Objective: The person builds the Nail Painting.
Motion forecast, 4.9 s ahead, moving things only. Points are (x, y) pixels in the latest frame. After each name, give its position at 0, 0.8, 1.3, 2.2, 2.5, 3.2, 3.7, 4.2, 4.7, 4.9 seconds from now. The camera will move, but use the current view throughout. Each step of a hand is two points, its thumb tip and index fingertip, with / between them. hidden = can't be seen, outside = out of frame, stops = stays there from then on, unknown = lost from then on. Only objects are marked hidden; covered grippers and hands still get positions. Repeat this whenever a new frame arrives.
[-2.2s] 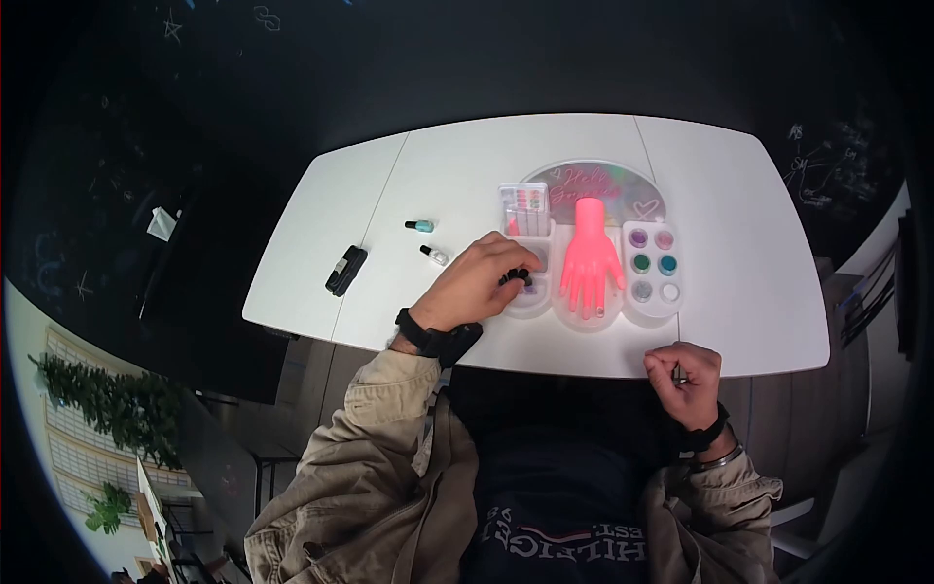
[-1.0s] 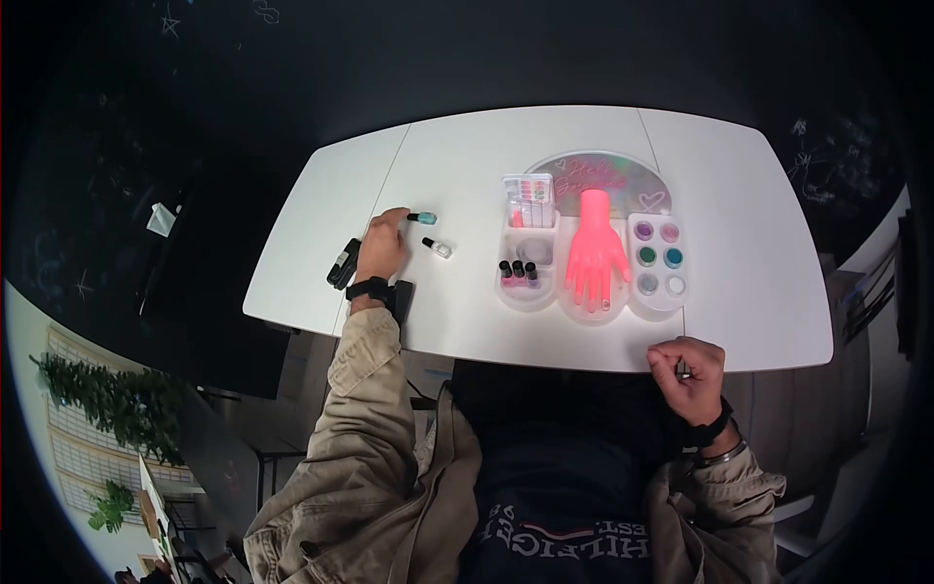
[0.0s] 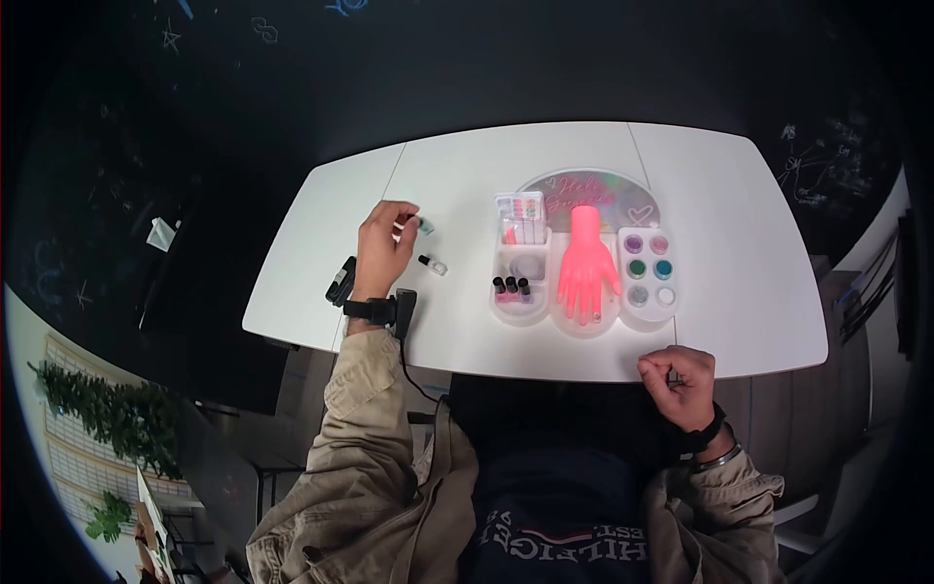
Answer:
teal nail polish bottle: (423, 223) hidden hidden (534, 291) stops
white nail polish bottle: (433, 264) (433, 264) (433, 264) (433, 265) (439, 259) (498, 290) (516, 300) stops
left hand: (415, 220)/(415, 211) (533, 291)/(539, 275) (532, 296)/(539, 281) (419, 268)/(425, 253) (424, 269)/(426, 256) (491, 295)/(496, 280) (506, 305)/(515, 291) (508, 302)/(513, 292) stops

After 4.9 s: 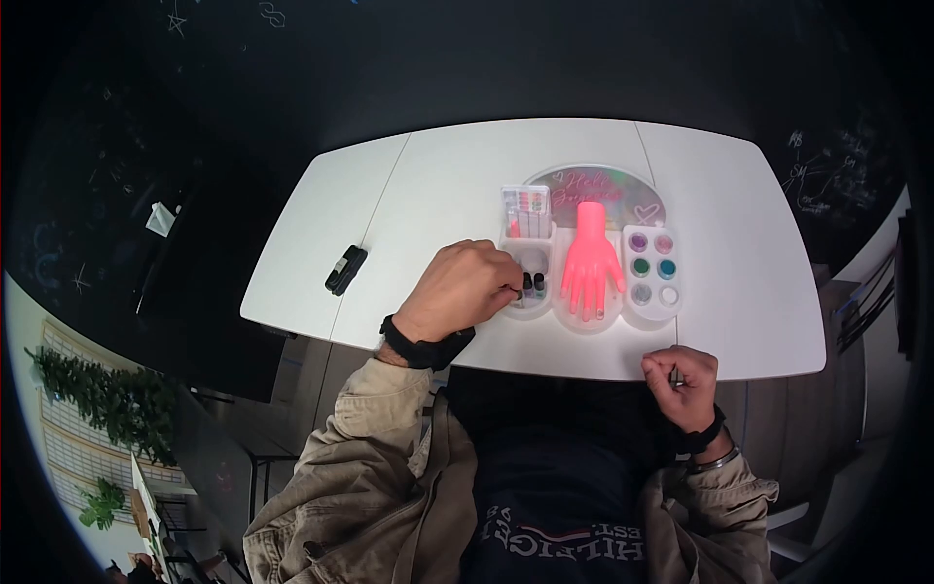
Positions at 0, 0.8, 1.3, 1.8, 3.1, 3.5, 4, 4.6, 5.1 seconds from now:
left hand: (510, 292)/(511, 286) (541, 407)/(532, 399) (535, 358)/(519, 359) (536, 360)/(520, 361) (536, 361)/(521, 362) (536, 361)/(522, 361) (537, 361)/(522, 362) (536, 361)/(522, 361) (511, 339)/(510, 339)
right hand: (645, 362)/(649, 362) (630, 369)/(634, 369) (619, 379)/(622, 377) stops

